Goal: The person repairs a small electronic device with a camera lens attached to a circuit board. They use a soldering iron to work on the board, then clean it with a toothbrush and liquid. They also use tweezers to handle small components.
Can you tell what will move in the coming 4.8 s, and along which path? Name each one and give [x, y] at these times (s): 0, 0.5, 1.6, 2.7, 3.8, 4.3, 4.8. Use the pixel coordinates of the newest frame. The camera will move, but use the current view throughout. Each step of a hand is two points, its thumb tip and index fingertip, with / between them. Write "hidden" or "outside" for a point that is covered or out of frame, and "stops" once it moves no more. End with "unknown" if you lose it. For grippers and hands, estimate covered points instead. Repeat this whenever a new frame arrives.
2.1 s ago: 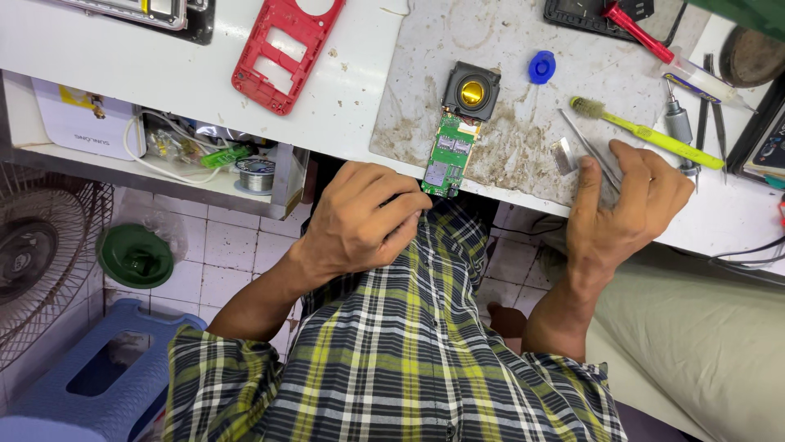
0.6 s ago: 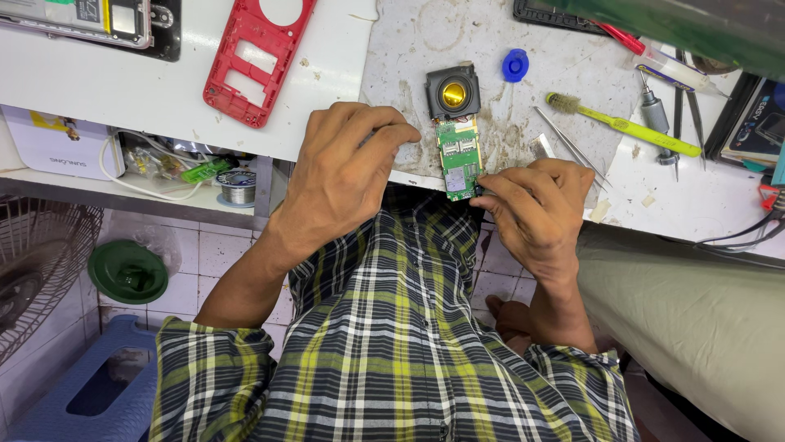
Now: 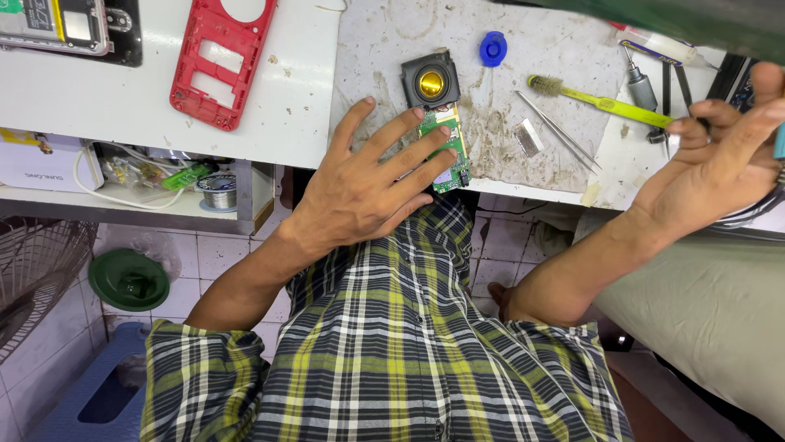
blue and yellow soldering iron: [779, 133] [775, 217] [539, 269] [548, 248] [487, 272] [484, 268] [479, 271]
left hand: [432, 200]/[453, 156] [431, 183]/[445, 166] [429, 179]/[445, 153] [426, 177]/[447, 149] [427, 169]/[452, 150] [432, 165]/[462, 145] [437, 165]/[464, 144]
right hand: [779, 109]/[770, 83] outside/[762, 208] [535, 278]/[557, 273] [536, 266]/[555, 253] [480, 270]/[502, 263] [473, 263]/[498, 257] [460, 267]/[483, 261]

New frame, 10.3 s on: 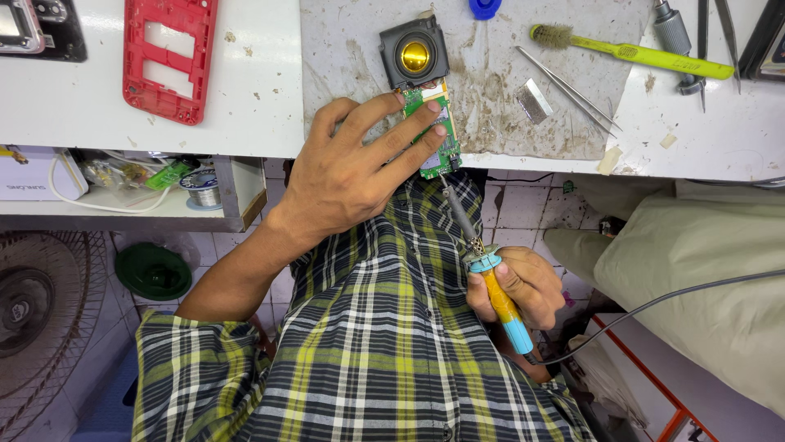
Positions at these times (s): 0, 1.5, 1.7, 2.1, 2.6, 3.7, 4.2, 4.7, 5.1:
blue and yellow soldering iron: [486, 266] [487, 268] [485, 266] [488, 268] [488, 267] [567, 254] outside outside outside
metal tweezers: [567, 90] [567, 90] [567, 90] [567, 90] [567, 90] [567, 90] [567, 90] [574, 84] [550, 90]
left hand: [420, 139]/[457, 116] [418, 141]/[454, 118] [418, 142]/[453, 120] [415, 142]/[450, 121] [408, 148]/[440, 128] [403, 154]/[437, 130] [406, 172]/[441, 128] [380, 163]/[411, 118] [378, 169]/[370, 82]
right hand: [469, 257]/[495, 252] [473, 265]/[497, 261] [472, 262]/[496, 257] [475, 269]/[501, 264] [483, 268]/[503, 262] [570, 259]/[601, 253] outside [600, 89]/[621, 62] [408, 120]/[451, 62]

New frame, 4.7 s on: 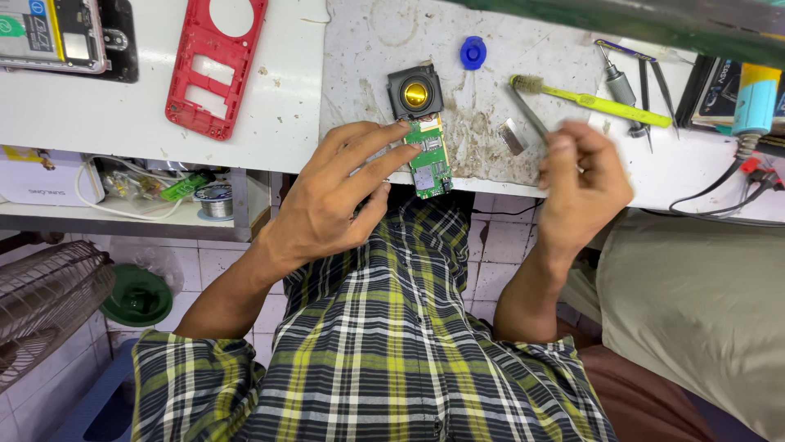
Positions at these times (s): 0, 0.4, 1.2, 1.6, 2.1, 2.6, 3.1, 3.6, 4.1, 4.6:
green circuit board with black and gold lens module: [422, 128] [420, 126] [457, 141] [489, 171] [485, 172] [485, 169] [484, 166] [480, 161] [461, 138] [456, 255]
left hand: [382, 184]/[411, 147] [381, 188]/[378, 117] [421, 155]/[420, 85] [433, 182]/[438, 102] [431, 182]/[437, 96] [432, 178]/[436, 92] [430, 175]/[439, 90] [429, 170]/[438, 87] [423, 152]/[416, 68] [417, 293]/[422, 297]
right hand: [561, 133]/[577, 114] [407, 150]/[444, 106] [460, 172]/[511, 137] [497, 204]/[554, 148] [498, 207]/[552, 154] [496, 202]/[553, 142] [496, 200]/[555, 140] [494, 197]/[550, 137] [475, 165]/[529, 108] [473, 286]/[521, 306]

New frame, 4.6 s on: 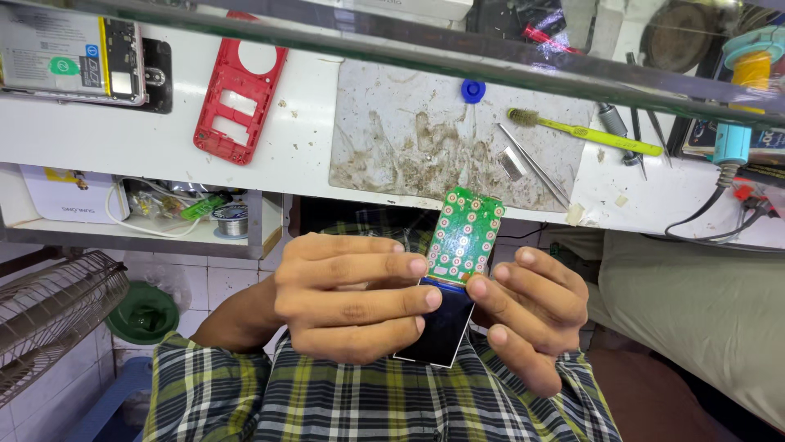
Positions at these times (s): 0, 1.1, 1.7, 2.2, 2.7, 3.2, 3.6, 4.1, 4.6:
green circuit board with black and gold lens module: [451, 277] [446, 261] [422, 175] [420, 163] [413, 163] stops
yellow-green toothbrush: [584, 133] [584, 133] [584, 133] [575, 132] [440, 155] [418, 170] [396, 177] [392, 176] [388, 175]
translucent squeeze bottle: hidden hidden hidden hidden hidden [629, 13] [517, 145] [501, 151] [496, 145]
left hand: [413, 312]/[417, 315] [413, 278]/[424, 275] [406, 185]/[376, 110] [408, 173]/[379, 97] [451, 215]/[448, 206] [410, 227]/[399, 227] [390, 230]/[372, 233] [386, 231]/[366, 234] [379, 231]/[364, 232]
right hand: [466, 307]/[509, 325] [464, 268]/[491, 263] [456, 190]/[466, 145] [574, 140]/[583, 117] [517, 104]/[520, 74] [566, 27]/outside [548, 156]/[513, 115] [530, 161]/[492, 129] [522, 154]/[489, 130]

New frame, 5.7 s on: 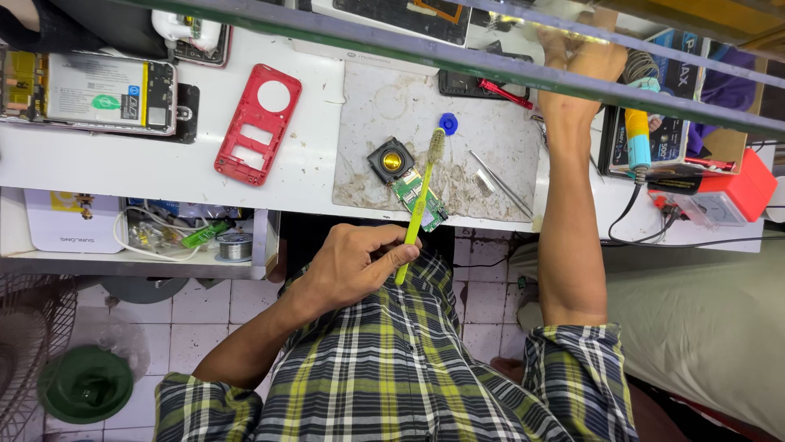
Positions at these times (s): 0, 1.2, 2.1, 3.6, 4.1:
yellow-green toothbrush: [421, 205] [471, 245] [461, 241] [459, 261] [465, 254]
left hand: [413, 250]/[415, 242] [417, 227]/[433, 192] stops
right hand: [541, 1]/outside [480, 254]/[456, 233] [467, 253]/[444, 228] [462, 270]/[440, 240] [469, 263]/[446, 236]

